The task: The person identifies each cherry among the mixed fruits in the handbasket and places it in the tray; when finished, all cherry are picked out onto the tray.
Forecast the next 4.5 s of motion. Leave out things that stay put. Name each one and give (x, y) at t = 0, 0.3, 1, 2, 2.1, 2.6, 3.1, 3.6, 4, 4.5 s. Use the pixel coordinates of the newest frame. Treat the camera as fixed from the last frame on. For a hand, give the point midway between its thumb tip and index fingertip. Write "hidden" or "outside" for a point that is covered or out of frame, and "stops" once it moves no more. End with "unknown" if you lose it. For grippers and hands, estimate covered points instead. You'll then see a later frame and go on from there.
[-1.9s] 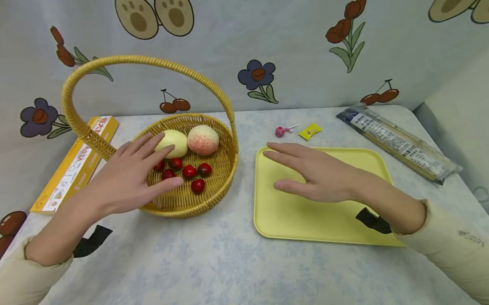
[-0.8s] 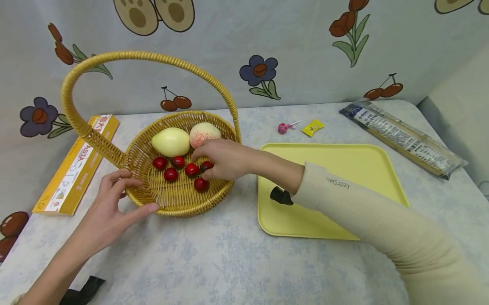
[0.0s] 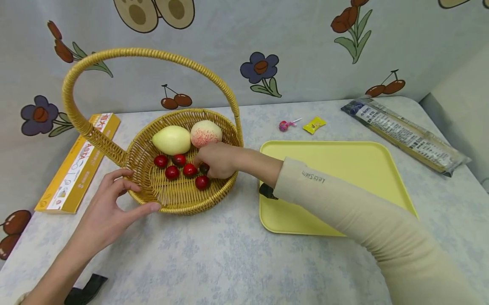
red cherry: (204, 169) (203, 168) (200, 164) (246, 166) (256, 165) (290, 159) (291, 165) stops
right hand: (204, 172) (205, 172) (196, 170) (242, 173) (252, 172) (289, 163) (290, 169) (289, 170) (288, 164) (259, 169)

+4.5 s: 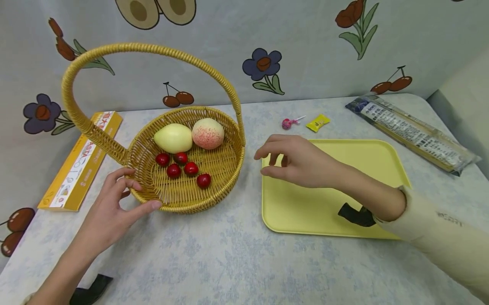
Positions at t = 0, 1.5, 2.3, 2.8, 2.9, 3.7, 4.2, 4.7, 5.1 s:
red cherry: (204, 180) (201, 181) (198, 177) (196, 177) (198, 178) (245, 173) (295, 167) (310, 163) (310, 163)
right hand: (261, 168) (200, 187) (195, 184) (194, 182) (196, 182) (246, 177) (297, 173) (313, 165) (313, 165)

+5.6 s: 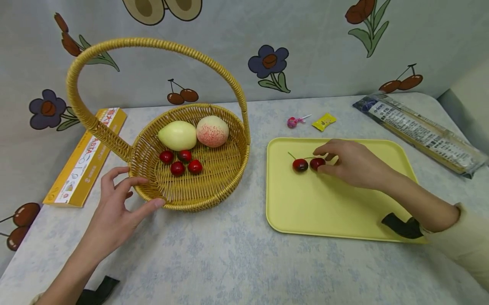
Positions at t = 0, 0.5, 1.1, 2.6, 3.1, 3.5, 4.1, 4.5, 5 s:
red cherry: (195, 167) (195, 167) (195, 167) (196, 171) (193, 173) (191, 171) (190, 172) (208, 168) (277, 157)
right hand: (320, 163) (297, 159) (222, 172) (196, 177) (191, 177) (188, 173) (187, 175) (207, 170) (278, 159)

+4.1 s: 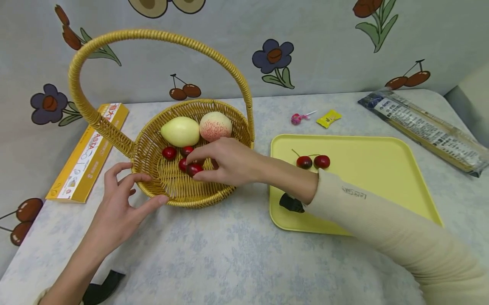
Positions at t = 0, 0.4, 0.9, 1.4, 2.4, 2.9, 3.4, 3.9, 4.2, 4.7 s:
red cherry: (194, 169) (213, 166) (283, 155) (339, 155) (340, 163) stops
right hand: (191, 173) (211, 168) (283, 157) (341, 159) (341, 162) (323, 160) (277, 158) (214, 168) (191, 173) (182, 173)

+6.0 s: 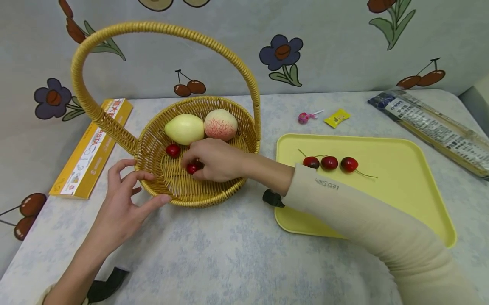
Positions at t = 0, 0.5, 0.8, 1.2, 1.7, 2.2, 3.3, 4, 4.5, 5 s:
red cherry: (194, 168) (201, 167) (217, 166) (272, 165) (344, 156) (373, 165) stops
right hand: (190, 174) (195, 168) (217, 170) (271, 169) (341, 158) (370, 164) (367, 159) (294, 158) (228, 158) (191, 161)

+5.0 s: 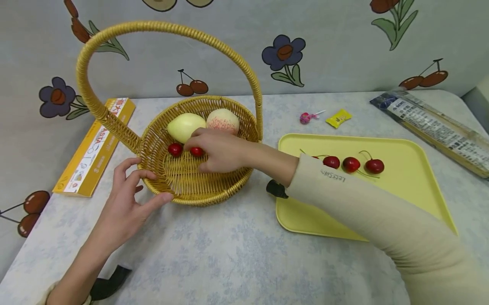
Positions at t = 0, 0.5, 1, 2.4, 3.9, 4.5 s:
red cherry: (197, 151) (195, 154) (199, 167) (237, 160) (328, 180) (327, 178)
right hand: (193, 160) (191, 164) (198, 170) (232, 161) (330, 183) (332, 181)

